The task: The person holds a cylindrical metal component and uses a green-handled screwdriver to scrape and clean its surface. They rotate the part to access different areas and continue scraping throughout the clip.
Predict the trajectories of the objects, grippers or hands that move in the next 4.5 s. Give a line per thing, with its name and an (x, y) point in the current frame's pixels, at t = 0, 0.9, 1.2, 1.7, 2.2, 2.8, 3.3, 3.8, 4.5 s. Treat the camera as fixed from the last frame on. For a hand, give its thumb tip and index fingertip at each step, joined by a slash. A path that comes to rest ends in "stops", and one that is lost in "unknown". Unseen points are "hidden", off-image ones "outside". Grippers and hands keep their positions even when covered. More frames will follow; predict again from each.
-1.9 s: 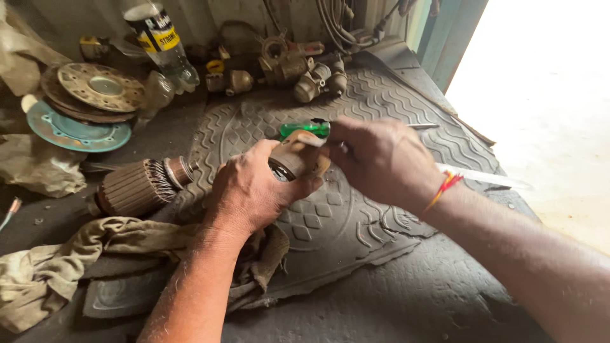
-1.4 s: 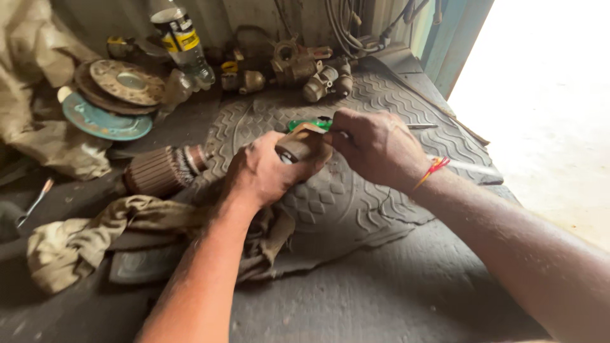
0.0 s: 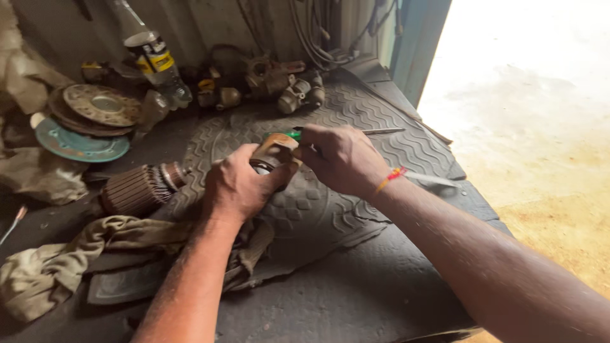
left hand: (296, 166)/(263, 151) (302, 166)/(267, 163) (304, 170)/(269, 154) (306, 174)/(272, 154) (300, 175)/(260, 141) (308, 183)/(266, 140) (296, 177)/(263, 136) (302, 173)/(266, 134) (298, 175)/(262, 146)
right hand: (300, 151)/(304, 148) (298, 151)/(310, 149) (309, 144)/(318, 142) (309, 147)/(317, 146) (311, 148)/(320, 148) (302, 158)/(309, 151) (296, 152)/(299, 146) (296, 146)/(307, 147) (299, 142)/(311, 141)

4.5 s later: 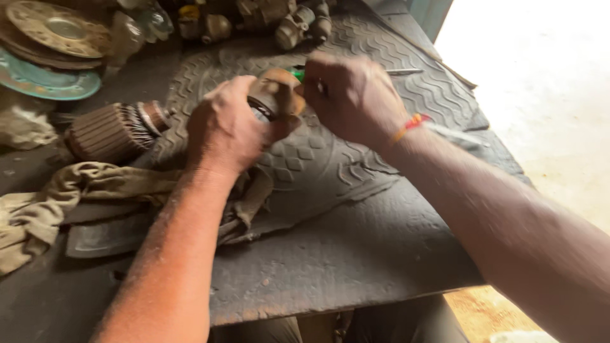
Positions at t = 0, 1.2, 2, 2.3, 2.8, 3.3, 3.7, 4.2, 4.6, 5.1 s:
long flat hacksaw blade: (438, 130) (458, 126) (445, 121) (450, 116) (447, 121) (445, 121) (446, 121) (442, 124) stops
right hand: (300, 84)/(314, 83) (324, 81)/(340, 84) (308, 103)/(318, 98) (312, 96)/(323, 94) (304, 100)/(313, 96) (301, 94)/(316, 91) (303, 88)/(319, 89) (299, 92)/(315, 91) (300, 99)/(302, 90) (303, 99)/(309, 94)

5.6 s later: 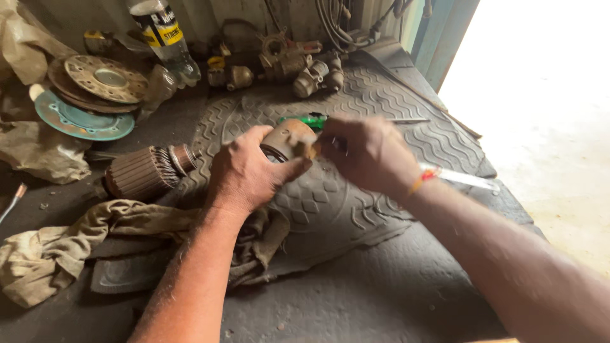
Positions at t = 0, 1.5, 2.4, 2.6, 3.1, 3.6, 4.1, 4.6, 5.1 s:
rusty cylindrical metal housing: (289, 142) (296, 156) (292, 157) (296, 157) (298, 157) (303, 156) (305, 153) (308, 153) (313, 155)
long flat hacksaw blade: (446, 175) (445, 169) (447, 169) (447, 165) (457, 168) (464, 165) (461, 167) (459, 176) (464, 180)
left hand: (310, 167)/(273, 134) (306, 178)/(284, 144) (312, 177)/(284, 146) (314, 177)/(286, 148) (319, 179)/(291, 143) (323, 183)/(293, 137) (326, 177)/(290, 132) (332, 179)/(292, 131) (331, 184)/(295, 134)
right hand: (320, 140)/(328, 136) (331, 175)/(340, 161) (328, 166)/(332, 158) (331, 161)/(333, 154) (334, 163)/(341, 160) (330, 160)/(331, 160) (330, 164)/(340, 161) stops

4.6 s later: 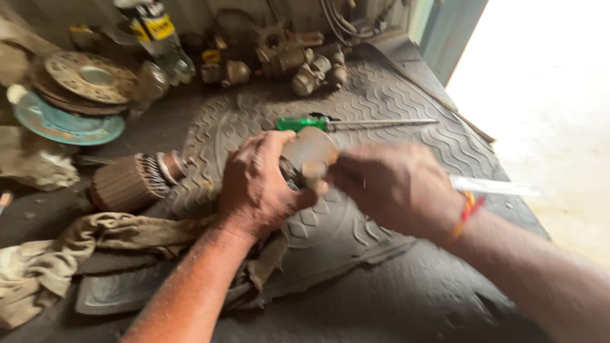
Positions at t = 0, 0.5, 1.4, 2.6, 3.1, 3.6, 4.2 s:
long flat hacksaw blade: (471, 185) (476, 190) (471, 185) (479, 174) (486, 181) (475, 185) (467, 185)
right hand: (332, 169)/(340, 168) (333, 169)/(344, 170) (332, 169)/(340, 167) (331, 156)/(333, 153) (349, 157)/(359, 157) (329, 163)/(338, 160) (327, 168)/(328, 161)

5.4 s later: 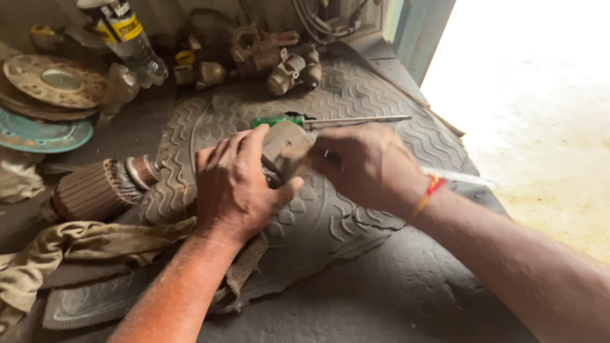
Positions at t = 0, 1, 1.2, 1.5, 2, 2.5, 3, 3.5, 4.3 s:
left hand: (311, 182)/(264, 125) (313, 180)/(265, 125) (311, 183)/(264, 126) (314, 185)/(265, 126) (307, 195)/(265, 120) (304, 174)/(266, 133) (307, 174)/(263, 131) (311, 178)/(263, 135) (309, 179)/(259, 134)
right hand: (301, 156)/(310, 150) (305, 154)/(316, 157) (296, 154)/(304, 152) (305, 154)/(312, 152) (301, 177)/(310, 174) (300, 159)/(311, 162) (293, 160)/(303, 158) (305, 158)/(313, 159) (324, 149)/(314, 128)

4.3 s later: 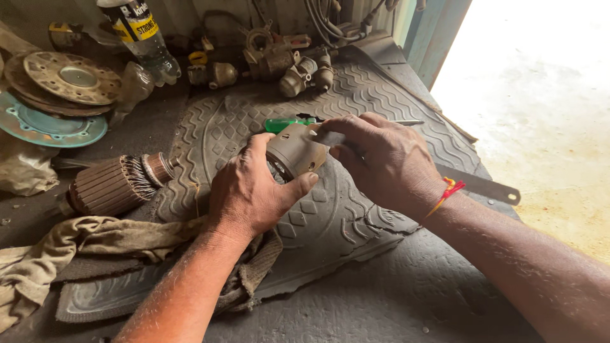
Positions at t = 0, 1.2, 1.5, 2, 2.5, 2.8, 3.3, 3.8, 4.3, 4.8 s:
rusty cylindrical metal housing: (296, 153) (296, 154) (291, 151) (289, 151) (294, 152) (294, 154) (296, 154) (288, 159) (285, 155) (283, 153)
long flat hacksaw blade: (456, 178) (450, 179) (440, 189) (449, 190) (452, 192) (457, 191) (446, 195) (479, 179) (447, 182) (438, 188)
left hand: (319, 181)/(269, 135) (321, 183)/(272, 136) (312, 171)/(271, 144) (312, 176)/(272, 141) (317, 184)/(275, 137) (321, 187)/(272, 136) (324, 186)/(277, 131) (302, 173)/(274, 139) (307, 181)/(271, 125) (299, 180)/(267, 130)
right hand: (335, 151)/(326, 130) (334, 143)/(331, 133) (323, 175)/(313, 156) (322, 163)/(311, 147) (318, 156)/(309, 150) (315, 157)/(306, 147) (312, 167)/(302, 159) (348, 139)/(340, 124) (321, 166)/(306, 148) (316, 169)/(299, 151)

